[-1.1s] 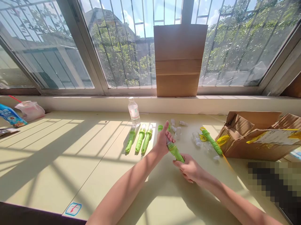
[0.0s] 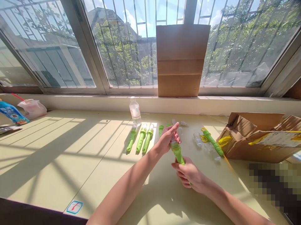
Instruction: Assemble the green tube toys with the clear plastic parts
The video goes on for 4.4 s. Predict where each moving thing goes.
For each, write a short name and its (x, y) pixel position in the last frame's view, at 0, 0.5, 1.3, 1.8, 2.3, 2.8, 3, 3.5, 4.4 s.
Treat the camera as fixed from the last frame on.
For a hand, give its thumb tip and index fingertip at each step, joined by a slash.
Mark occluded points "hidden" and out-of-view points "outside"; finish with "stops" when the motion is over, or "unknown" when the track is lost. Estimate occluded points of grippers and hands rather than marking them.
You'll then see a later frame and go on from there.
green tube toy with clear cap: (177, 152) (177, 149) (153, 144) (153, 147) (154, 143) stops
green tube toy with clear cap: (148, 140) (148, 140) (143, 139) stops
green ribbed tube: (169, 126) (169, 126) (169, 126) (169, 126) (169, 126) (169, 130) (168, 130) (170, 133) (173, 134)
left hand: (180, 124)/(175, 134) (178, 131)/(176, 125) (160, 132)/(160, 120) (156, 131)/(157, 128) (163, 130)/(162, 131) (173, 141)/(171, 141) (171, 141)/(170, 142) (169, 141)/(169, 138) (169, 141)/(169, 139)
right hand: (172, 164)/(179, 166) (174, 157)/(173, 158) (175, 157)/(171, 157) (175, 157)/(171, 158) (176, 156)/(175, 161) (184, 147)/(185, 152) (191, 144)/(190, 146) (201, 141)/(201, 142) (203, 144)/(200, 144)

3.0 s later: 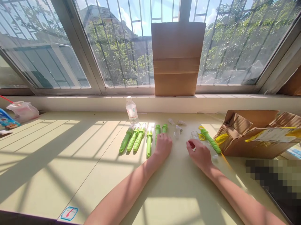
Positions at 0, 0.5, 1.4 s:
green ribbed tube: (165, 130) (167, 133) (170, 134)
right hand: (188, 143)/(188, 145) (198, 140)/(198, 141) (200, 142)/(198, 142)

